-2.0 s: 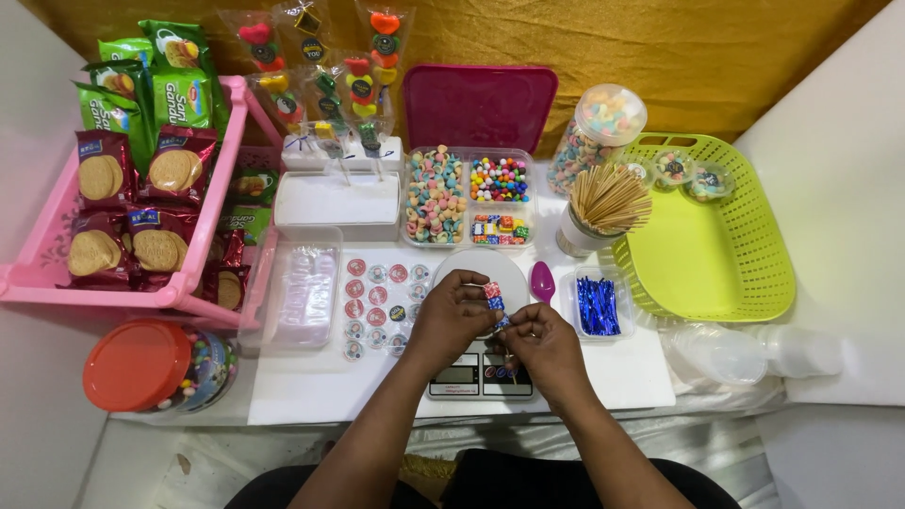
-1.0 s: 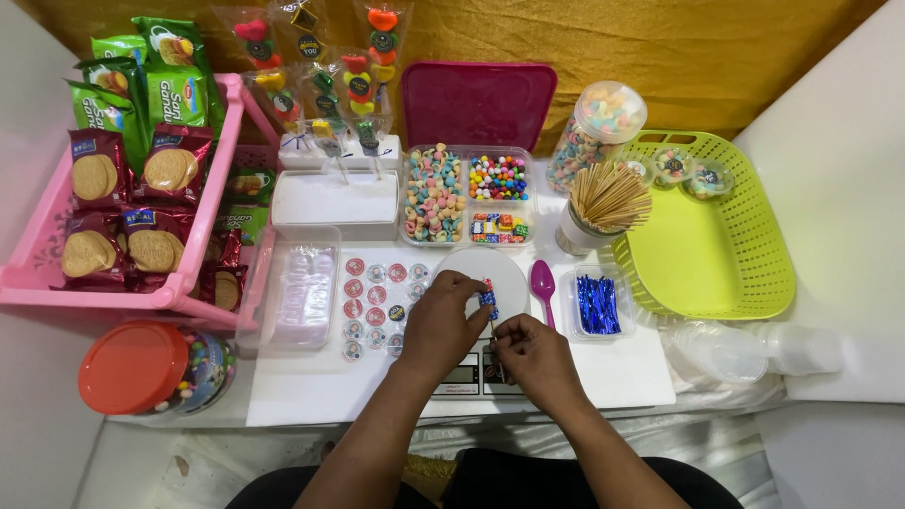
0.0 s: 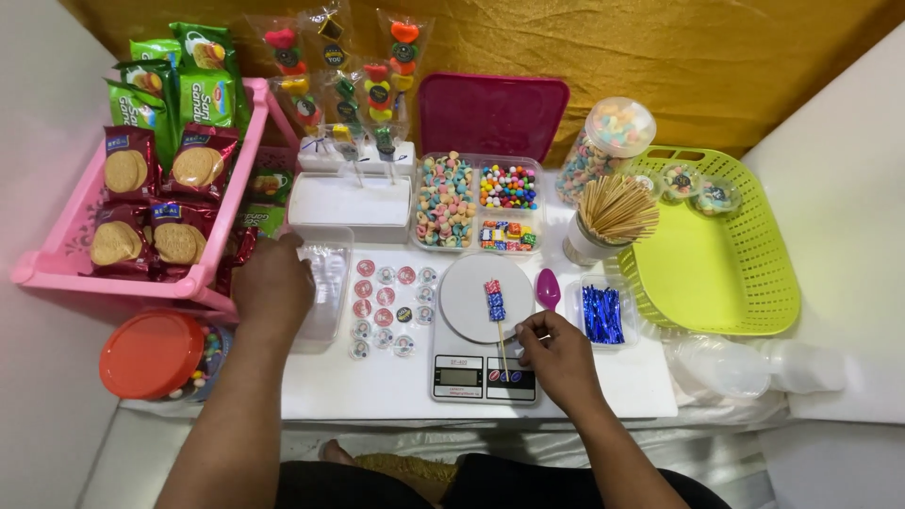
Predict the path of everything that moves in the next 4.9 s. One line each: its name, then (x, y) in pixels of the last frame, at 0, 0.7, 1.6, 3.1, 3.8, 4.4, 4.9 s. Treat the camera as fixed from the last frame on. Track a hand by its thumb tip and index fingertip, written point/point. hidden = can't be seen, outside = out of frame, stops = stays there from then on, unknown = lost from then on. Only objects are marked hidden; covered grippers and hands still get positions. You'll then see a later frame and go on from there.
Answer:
left hand: (302, 266)/(299, 248) (296, 274)/(296, 271) (452, 281)/(442, 278) (483, 283)/(477, 278) (468, 277)/(463, 274) (482, 283)/(472, 275) (489, 296)/(471, 267)
right hand: (520, 330)/(519, 333) (525, 328)/(521, 332) (514, 315)/(508, 290) (498, 301)/(495, 310) (512, 309)/(500, 300) (497, 311)/(503, 299) (492, 318)/(497, 290)

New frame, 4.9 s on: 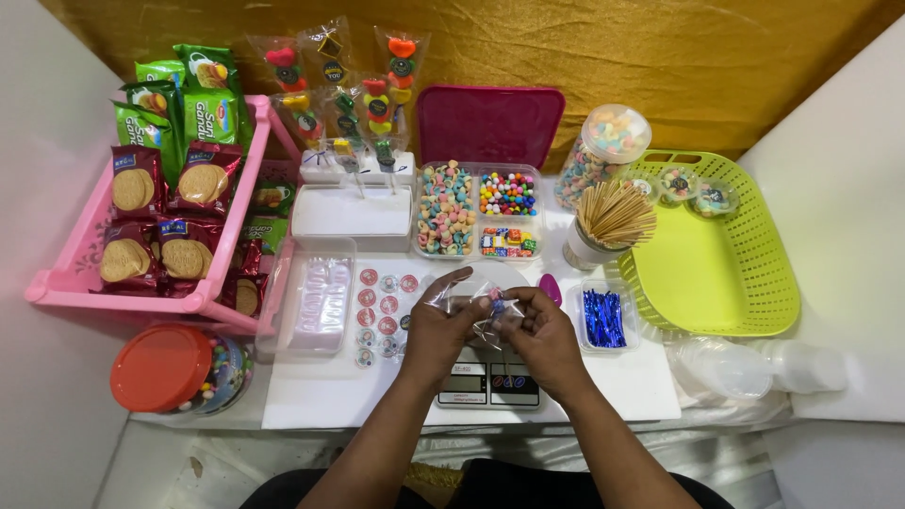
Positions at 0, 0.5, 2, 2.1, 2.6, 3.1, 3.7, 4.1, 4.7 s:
small clear plastic bag: (474, 310) (466, 297) (471, 291) (470, 297) (472, 305) (471, 316) (475, 322) (480, 322) (470, 315)
left hand: (490, 302)/(472, 273) (468, 286)/(454, 269) (474, 290)/(475, 287) (476, 288)/(476, 283) (472, 290)/(464, 286) (463, 287)/(473, 286) (461, 286)/(458, 280) (446, 279)/(445, 275) (459, 291)/(463, 272)
right hand: (494, 324)/(499, 296) (506, 310)/(498, 291) (500, 320)/(502, 306) (500, 320)/(501, 313) (489, 332)/(517, 295) (502, 324)/(493, 314) (504, 325)/(489, 319) (505, 321)/(490, 321) (505, 329)/(494, 312)

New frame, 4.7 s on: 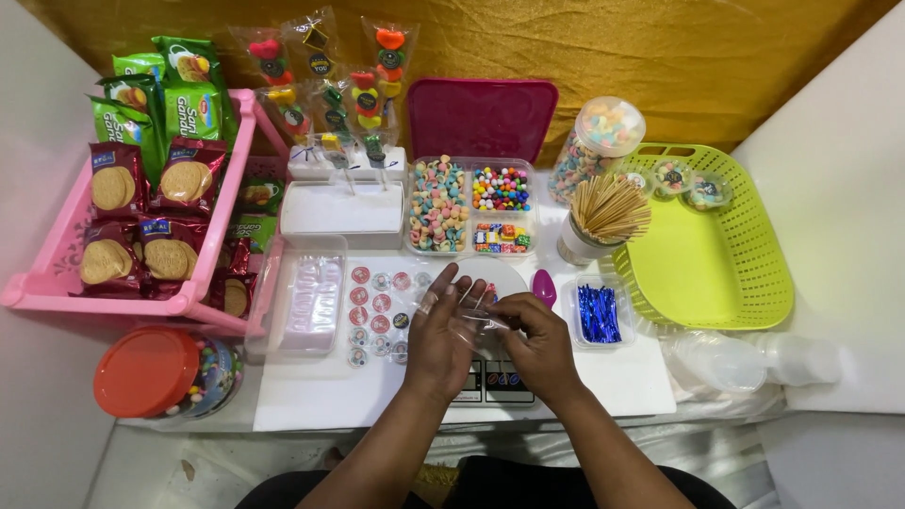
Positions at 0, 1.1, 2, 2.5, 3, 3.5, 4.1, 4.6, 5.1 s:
small clear plastic bag: (464, 312) (474, 324) (460, 309) (464, 308) (471, 306) (468, 313) (458, 310) (420, 286) (419, 285)
left hand: (452, 288)/(456, 269) (460, 285)/(459, 271) (457, 288)/(454, 278) (465, 291)/(453, 283) (489, 300)/(483, 293) (477, 297)/(482, 305) (449, 287)/(461, 295) (418, 269)/(427, 275) (415, 266)/(427, 272)
right hand: (499, 325)/(488, 309) (507, 323)/(505, 301) (509, 317)/(508, 293) (514, 315)/(512, 292) (505, 317)/(511, 294) (501, 327)/(487, 314) (501, 331)/(502, 306) (502, 359)/(508, 374) (496, 360)/(501, 365)

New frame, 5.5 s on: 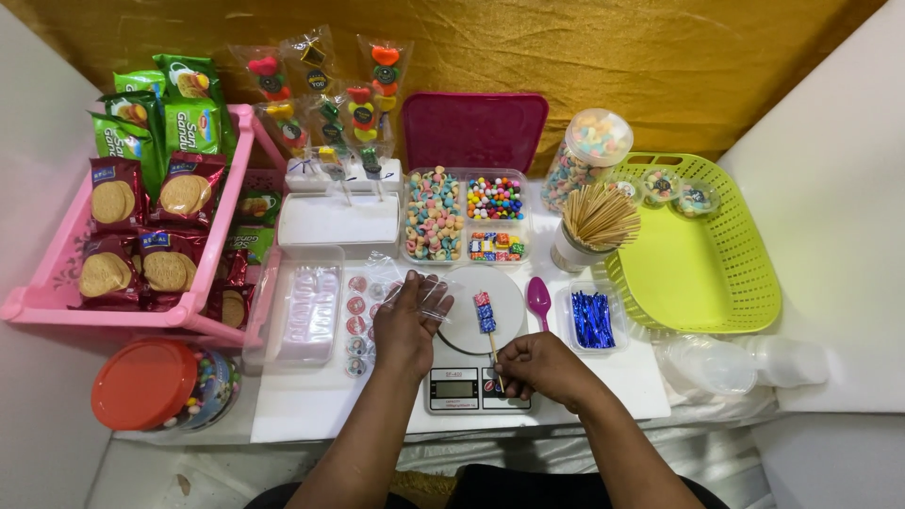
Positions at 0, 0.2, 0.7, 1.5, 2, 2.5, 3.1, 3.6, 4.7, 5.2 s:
wooden skewer with red and blue candies: (488, 325) (488, 326) (484, 331) (475, 343) (478, 337) (477, 320) (470, 309) (474, 304) (500, 314) (516, 335)
small clear plastic bag: (416, 291) (415, 291) (402, 288) (432, 301) (453, 301) (459, 305) (467, 310) (474, 311) (497, 313) (512, 332)
left hand: (412, 274)/(423, 280) (411, 273)/(422, 279) (399, 267)/(408, 276) (431, 273)/(431, 279) (472, 297)/(473, 291) (479, 307)/(467, 289) (492, 324)/(481, 298) (499, 331)/(488, 302) (514, 350)/(507, 330) (528, 356)/(511, 340)
right hand: (495, 366)/(498, 370) (496, 368)/(497, 371) (496, 376)/(499, 380) (492, 389)/(500, 397) (497, 380)/(499, 387) (498, 375)/(494, 367) (496, 365)/(507, 337) (497, 359)/(511, 332) (517, 314)/(514, 307) (510, 320)/(511, 326)

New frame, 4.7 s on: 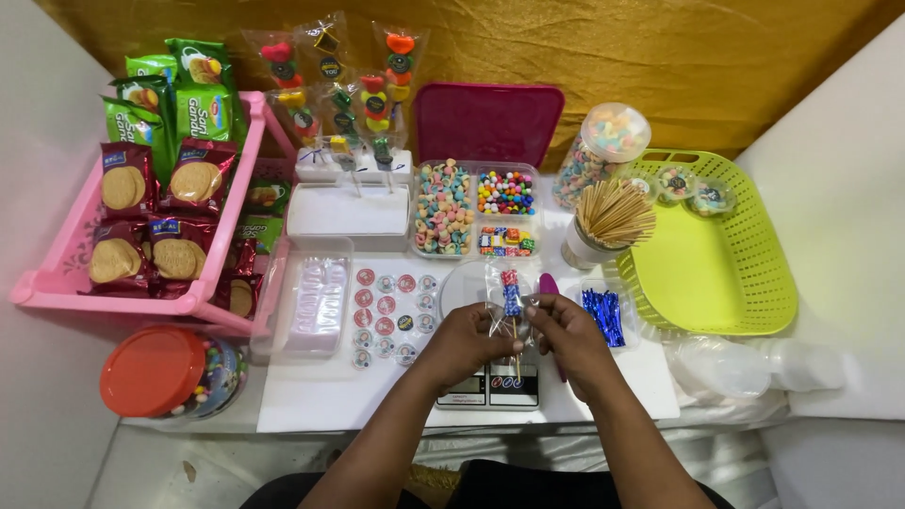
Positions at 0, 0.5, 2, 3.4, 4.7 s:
wooden skewer with red and blue candies: (512, 310) (525, 331) (516, 333) stops
small clear plastic bag: (508, 308) (522, 328) stops
left hand: (525, 346)/(518, 326) (539, 353)/(522, 336) (524, 349)/(507, 314) (527, 358)/(511, 343) (526, 339)/(511, 330)
right hand: (528, 310)/(525, 303) (520, 316)/(522, 322) (508, 329)/(506, 316) (516, 321)/(517, 322) (514, 323)/(512, 321)

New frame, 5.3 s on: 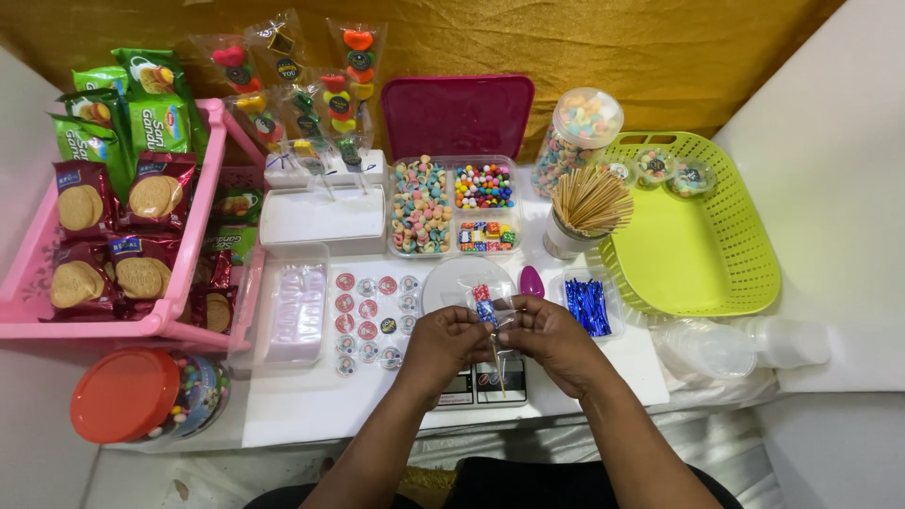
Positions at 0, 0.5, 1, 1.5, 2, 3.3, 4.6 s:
wooden skewer with red and blue candies: (488, 321) (482, 322) (478, 317) (466, 305) (466, 302) (481, 314) (488, 333)
small clear plastic bag: (486, 317) (481, 316) (476, 314) (466, 305) (467, 303) (480, 309) (484, 326)
left hand: (496, 326)/(484, 325) (493, 328)/(488, 329) (484, 322)/(486, 323) (468, 308)/(470, 311) (468, 306)/(470, 308) (488, 321)/(484, 323) (463, 297)/(467, 300)
right hand: (495, 338)/(492, 308) (497, 346)/(497, 321) (495, 341)/(500, 331) (500, 346)/(499, 338) (497, 348)/(498, 330) (493, 334)/(494, 324) (490, 343)/(491, 347)

